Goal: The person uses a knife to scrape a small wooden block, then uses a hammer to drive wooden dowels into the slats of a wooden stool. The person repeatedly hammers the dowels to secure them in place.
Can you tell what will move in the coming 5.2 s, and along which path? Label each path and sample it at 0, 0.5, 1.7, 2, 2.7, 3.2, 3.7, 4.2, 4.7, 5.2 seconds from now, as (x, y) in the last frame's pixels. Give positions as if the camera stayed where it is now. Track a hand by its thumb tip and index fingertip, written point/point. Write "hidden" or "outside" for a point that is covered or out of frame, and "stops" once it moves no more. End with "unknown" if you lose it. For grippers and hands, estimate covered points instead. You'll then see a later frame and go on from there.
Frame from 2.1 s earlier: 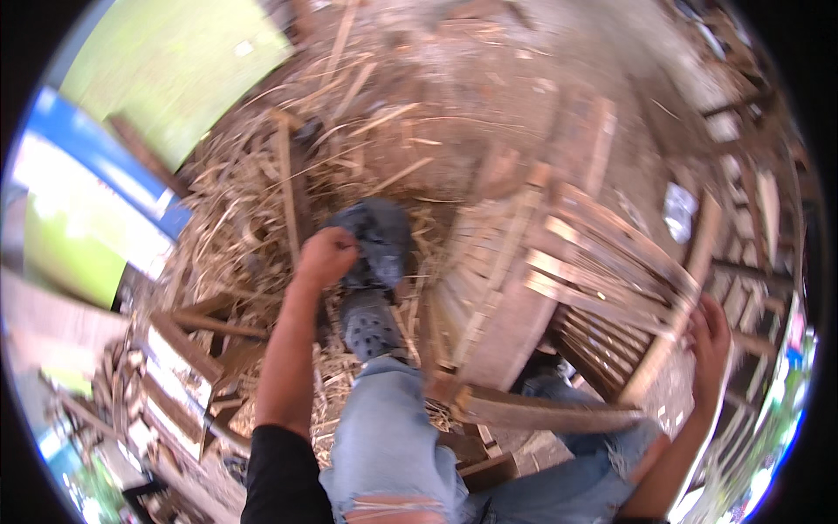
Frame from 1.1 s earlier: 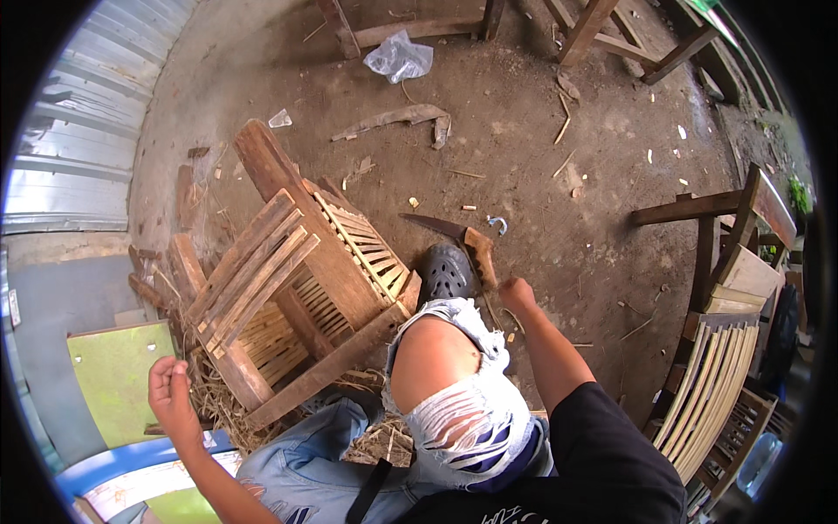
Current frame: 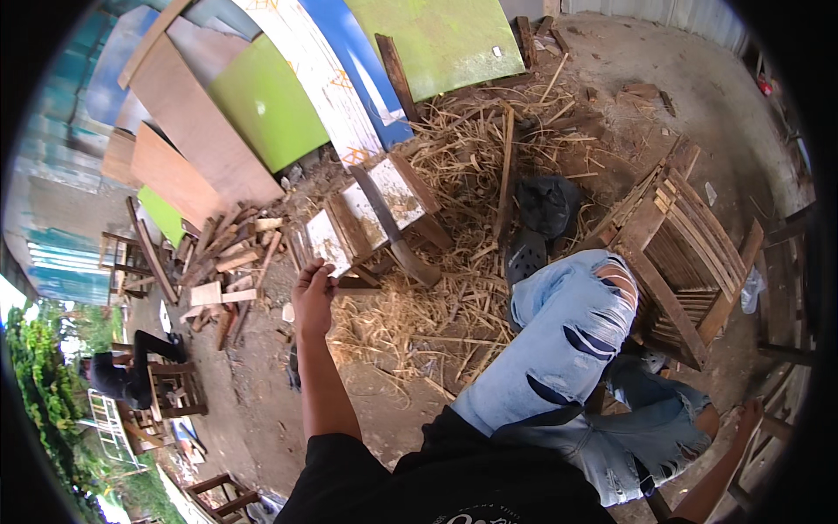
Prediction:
claw hammer with wooden handle: (526, 126) (526, 126) (526, 126) (526, 126) (526, 126) (526, 126) (526, 126) (526, 126) (526, 126) (533, 85)
short wooden stick: (508, 151) (508, 151) (508, 151) (508, 151) (508, 151) (508, 151) (508, 151) (508, 151) (507, 113) (568, 98)
left hand: (322, 266)/(321, 259) (334, 287)/(335, 283) (383, 179)/(388, 160) (422, 125)/(428, 122) (637, 296)/(651, 278) (642, 313)/(655, 287) (562, 131)/(555, 125) (524, 188)/(518, 181) (516, 132)/(514, 131) (543, 107)/(541, 106)
right hand: (754, 400)/(749, 401) (767, 409)/(763, 411) (671, 448)/(669, 448) (637, 463)/(633, 462) (590, 468)/(588, 467) (601, 474)/(597, 472) (720, 424)/(717, 422) (739, 316)/(735, 321) (739, 346)/(735, 355) (737, 337)/(733, 344)

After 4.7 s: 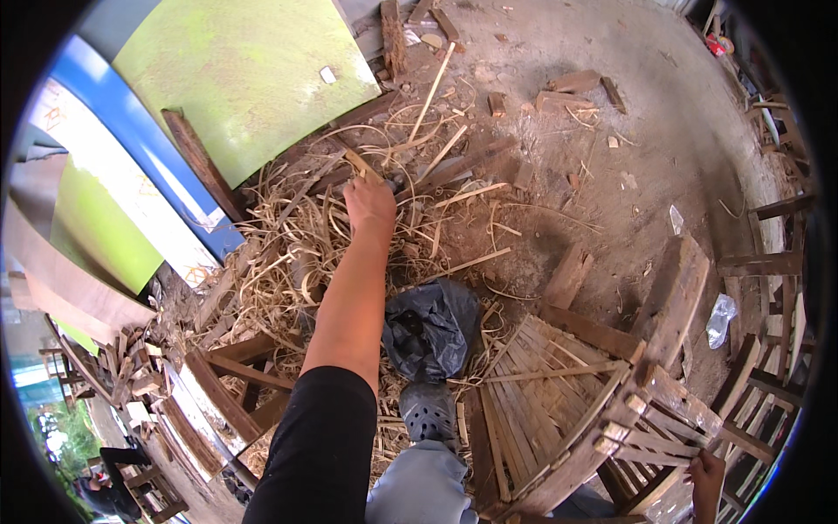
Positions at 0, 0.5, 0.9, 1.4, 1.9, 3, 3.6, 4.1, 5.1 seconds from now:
claw hammer with wooden handle: (399, 183) (363, 162) (240, 97) outside (728, 458) (723, 452) (724, 447) (705, 441) (701, 445)
short wooden stick: (363, 166) (452, 131) hidden hidden hidden hidden hidden hidden hidden
left hand: (376, 200)/(375, 196) (406, 164)/(404, 159) (173, 133)/(224, 107) unknown
right hand: (696, 458)/(691, 461) (694, 456)/(688, 456) (711, 452)/(724, 434) outside/(682, 516) (711, 490)/(719, 472) (704, 491)/(708, 473) (704, 490)/(707, 470) (681, 489)/(714, 459) (679, 486)/(715, 462)

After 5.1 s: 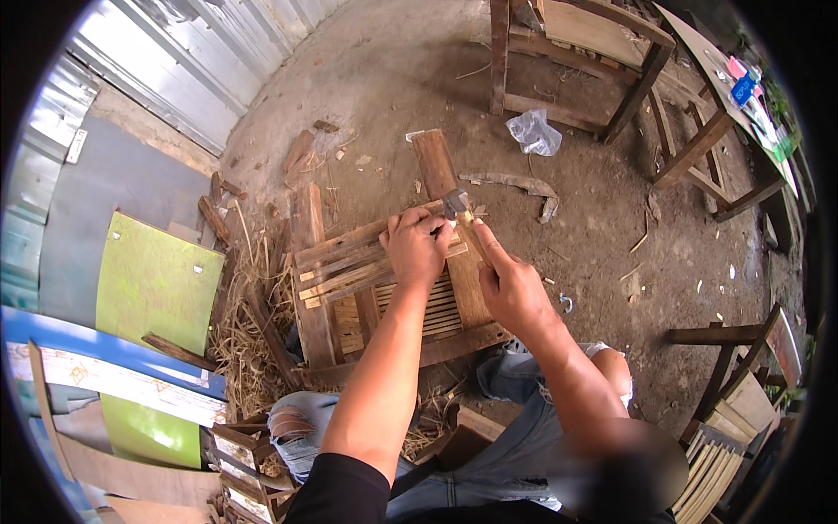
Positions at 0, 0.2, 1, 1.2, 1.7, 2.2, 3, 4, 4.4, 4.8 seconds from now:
claw hammer with wooden handle: (467, 227) (467, 226) (475, 224) (474, 223) (477, 223) (481, 223) (477, 227) (470, 219) (476, 202) (472, 195)
left hand: (449, 226)/(444, 222) (449, 227)/(443, 221) (370, 258)/(381, 245) (368, 256)/(382, 244) (371, 255)/(384, 246) (371, 256)/(386, 247) (370, 255)/(385, 246) (350, 258)/(354, 243) (314, 284)/(307, 273) (315, 278)/(310, 272)
right hand: (487, 268)/(481, 218) (487, 269)/(481, 220) (490, 268)/(488, 220) (492, 265)/(488, 215) (490, 264)/(490, 215) (491, 267)/(489, 219) (488, 263)/(490, 217) (487, 255)/(483, 208) (485, 233)/(487, 183) (479, 228)/(482, 177)

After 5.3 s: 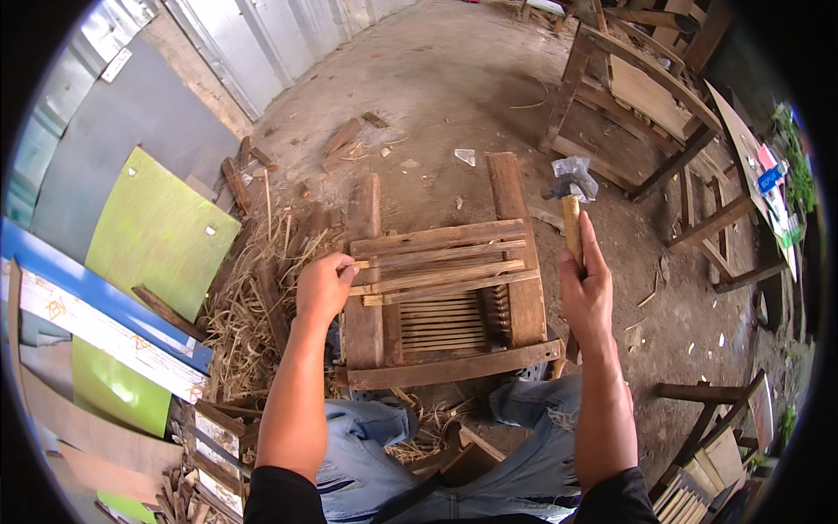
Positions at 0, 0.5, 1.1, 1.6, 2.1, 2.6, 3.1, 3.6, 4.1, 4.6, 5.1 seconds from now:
claw hammer with wooden handle: (572, 225) (576, 225) (571, 224) (573, 225) (591, 241) (579, 234) (582, 242) (572, 239) (574, 237) (586, 237) (581, 232)
left hand: (355, 268)/(351, 262) (355, 270)/(349, 267) (361, 269)/(356, 268) (317, 257)/(311, 246) (310, 337)/(313, 334) (321, 348)/(322, 344) (321, 347)/(322, 343) (319, 346)/(321, 343) (319, 347)/(318, 345) (309, 338)/(312, 335) (318, 339)/(321, 336)
right hand: (566, 256)/(582, 215) (568, 253)/(585, 218) (566, 254)/(579, 216) (568, 252)/(582, 212) (583, 264)/(599, 229) (571, 255)/(593, 224) (573, 263)/(596, 233) (564, 263)/(587, 232) (568, 257)/(587, 228) (584, 257)/(596, 228) (582, 255)/(592, 227)

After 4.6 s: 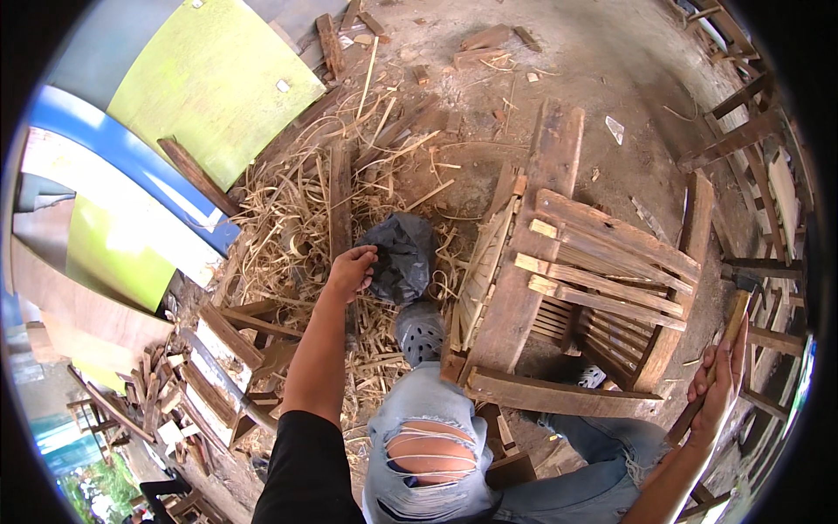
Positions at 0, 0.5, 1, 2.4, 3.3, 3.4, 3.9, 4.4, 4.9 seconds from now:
claw hammer with wooden handle: (735, 321) (733, 313) (732, 320) (722, 316) (702, 304) (663, 297) (569, 246) (578, 243) (583, 232)
left hand: (372, 253)/(376, 250) (381, 257)/(385, 253) (359, 235)/(359, 226) (522, 203)/(511, 201) (524, 212)/(519, 205) (526, 213)/(522, 206) (532, 217)/(527, 204) stops
right hand: (728, 342)/(742, 317) (727, 338)/(739, 312) (721, 344)/(737, 318) (716, 340)/(728, 306) (684, 335)/(714, 292) (648, 336)/(685, 284) (572, 305)/(588, 242) (575, 300)/(591, 241) (584, 298)/(597, 238)

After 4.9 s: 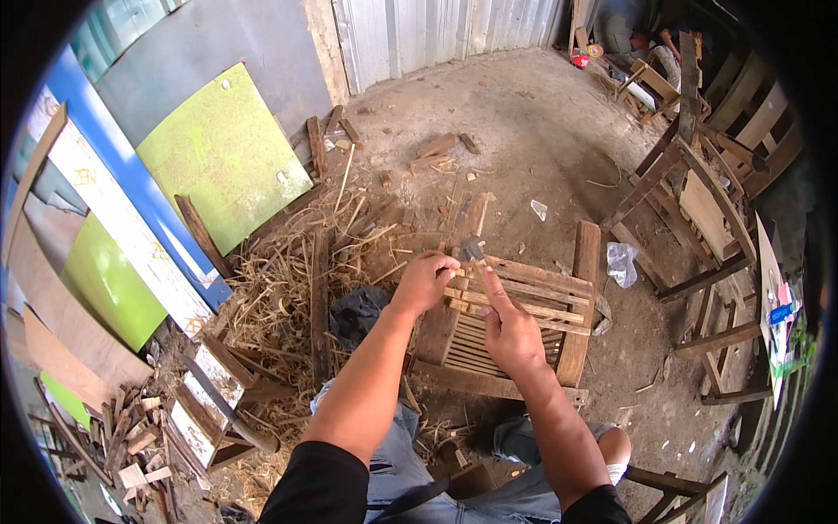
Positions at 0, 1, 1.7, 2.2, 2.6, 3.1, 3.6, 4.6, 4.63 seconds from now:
claw hammer with wooden handle: (482, 270) (477, 272) (487, 276) (484, 286) (474, 275) (474, 275) (618, 308) (589, 302) (589, 301)
left hand: (453, 272)/(453, 266) (455, 265)/(442, 260) (455, 265)/(442, 260) (454, 266)/(442, 259) (452, 264)/(439, 258) (447, 263)/(442, 260) (443, 273)/(430, 258) (437, 286)/(430, 280) (438, 288)/(431, 281)
right hand: (491, 314)/(491, 272) (491, 313)/(483, 272) (494, 315)/(494, 274) (496, 319)/(489, 281) (491, 314)/(487, 275) (488, 311)/(486, 269) (601, 324)/(603, 326) (580, 322)/(589, 319) (580, 323)/(589, 320)

